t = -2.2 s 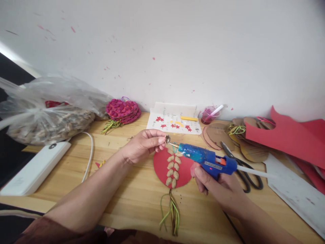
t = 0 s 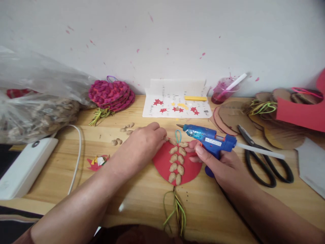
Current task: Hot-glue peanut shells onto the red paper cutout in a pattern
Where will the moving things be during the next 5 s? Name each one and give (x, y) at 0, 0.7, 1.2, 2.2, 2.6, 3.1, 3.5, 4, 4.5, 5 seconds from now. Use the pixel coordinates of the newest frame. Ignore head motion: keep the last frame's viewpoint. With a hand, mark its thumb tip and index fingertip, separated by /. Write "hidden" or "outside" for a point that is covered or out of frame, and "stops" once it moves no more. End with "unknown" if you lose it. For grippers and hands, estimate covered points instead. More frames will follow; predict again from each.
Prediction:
blue hot glue gun: (211, 140) (211, 139) (211, 139) (212, 140) (213, 139) (211, 139) (213, 139) (213, 139) (221, 137) (219, 137)
left hand: (164, 138)/(162, 140) (165, 137)/(167, 139) (164, 137)/(166, 140) (157, 130)/(162, 127) (152, 145)/(165, 139) (158, 151)/(166, 145) (158, 151)/(163, 147) (159, 151)/(164, 145) (156, 149)/(164, 142) (161, 156)/(165, 140)
right hand: (195, 146)/(190, 145) (194, 146)/(190, 145) (195, 147)/(190, 147) (195, 145)/(192, 144) (194, 146)/(191, 144) (195, 145)/(192, 144) (194, 146)/(192, 144) (191, 146)/(193, 144) (199, 143)/(199, 141) (200, 144)/(198, 146)

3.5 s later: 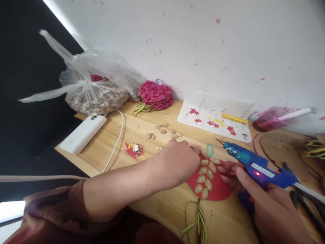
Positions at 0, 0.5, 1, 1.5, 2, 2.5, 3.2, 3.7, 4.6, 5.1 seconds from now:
blue hot glue gun: (258, 167) (261, 167) (272, 168) (268, 167) (268, 171) (262, 169) (262, 168) (260, 169) (259, 168) (265, 171)
left hand: (190, 158)/(193, 156) (191, 158)/(194, 154) (189, 156)/(194, 152) (189, 163)/(195, 149) (190, 158)/(195, 150) (193, 161)/(194, 152) (193, 162)/(194, 155) (190, 159)/(194, 154) (194, 158)/(194, 156) (175, 121)/(172, 125)
right hand: (233, 167)/(227, 163) (233, 166)/(230, 164) (242, 166)/(239, 164) (243, 167)/(236, 168) (243, 170)/(238, 171) (236, 170)/(234, 169) (233, 172)/(236, 168) (232, 170)/(233, 169) (232, 173)/(235, 169) (238, 173)/(238, 170)

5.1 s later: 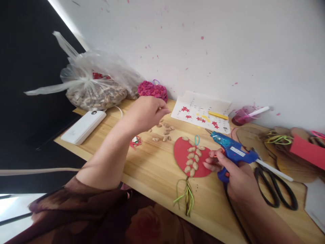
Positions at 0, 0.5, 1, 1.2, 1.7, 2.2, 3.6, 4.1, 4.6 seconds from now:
blue hot glue gun: (234, 148) (238, 150) (239, 146) (239, 146) (239, 145) (238, 146) (235, 144) (238, 144) (240, 144)
left hand: (169, 113)/(166, 118) (153, 127)/(147, 130) (164, 139)/(173, 136) (167, 134)/(167, 132) (170, 138)/(179, 134) (163, 137)/(171, 136) (146, 130)/(149, 126) (159, 124)/(163, 124) (157, 118)/(155, 121)
right hand: (215, 151)/(217, 151) (220, 151)/(218, 150) (222, 148)/(222, 150) stops

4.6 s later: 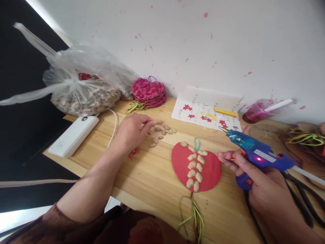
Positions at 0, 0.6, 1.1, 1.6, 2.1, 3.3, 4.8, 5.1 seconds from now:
blue hot glue gun: (261, 152) (258, 152) (259, 152) (261, 152) (265, 153) (257, 151) (258, 151) (269, 152)
left hand: (154, 122)/(153, 124) (140, 127)/(146, 127) (151, 130)/(147, 132) (158, 131)/(159, 127) unknown
right hand: (234, 155)/(235, 155) (234, 153)/(236, 154) (235, 154)/(235, 155) (238, 154)/(236, 156) (239, 155)/(238, 156) (234, 151)/(236, 151) (236, 153)/(233, 154) (245, 151)/(242, 153)

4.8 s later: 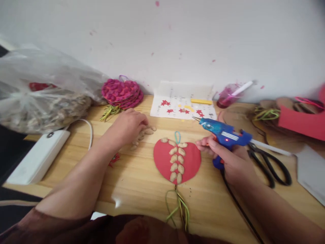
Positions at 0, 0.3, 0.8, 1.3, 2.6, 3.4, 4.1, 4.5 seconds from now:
blue hot glue gun: (226, 134) (235, 133) (236, 133) (232, 133) (230, 135) (230, 135) (232, 134) (234, 134)
tan peanut shell: hidden (162, 130) (196, 147) (194, 145) (191, 143) stops
left hand: (145, 125)/(146, 126) (160, 127)/(161, 129) (193, 144)/(193, 146) (187, 138)/(191, 137) (189, 142)/(190, 142) (184, 123)/(177, 128) (175, 117)/(172, 123) (184, 120)/(172, 128)
right hand: (209, 140)/(208, 141) (215, 136)/(215, 139) (216, 137)/(215, 139) (214, 138)/(212, 139) (212, 140)/(211, 141) (211, 139)/(210, 141) (211, 138)/(211, 140) (212, 138)/(214, 139)

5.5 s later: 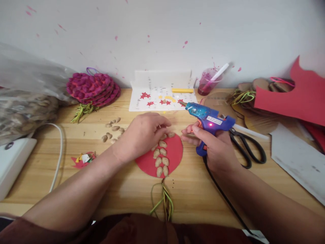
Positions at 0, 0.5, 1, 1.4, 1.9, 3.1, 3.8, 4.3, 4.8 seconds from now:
blue hot glue gun: (212, 119) (211, 120) (211, 120) (221, 117) (234, 139) (226, 138) (227, 136) stops
tan peanut shell: (171, 134) (172, 134) (172, 134) (177, 130) (166, 110) stops
left hand: (166, 127)/(170, 126) (170, 134)/(172, 136) (171, 135)/(170, 136) (174, 130)/(175, 128) (164, 111)/(165, 118) stops
right hand: (191, 125)/(194, 127) (191, 126)/(195, 127) (191, 126)/(194, 128) (201, 124)/(197, 125) (208, 145)/(198, 147) (200, 146)/(198, 150) (203, 144)/(199, 148) stops

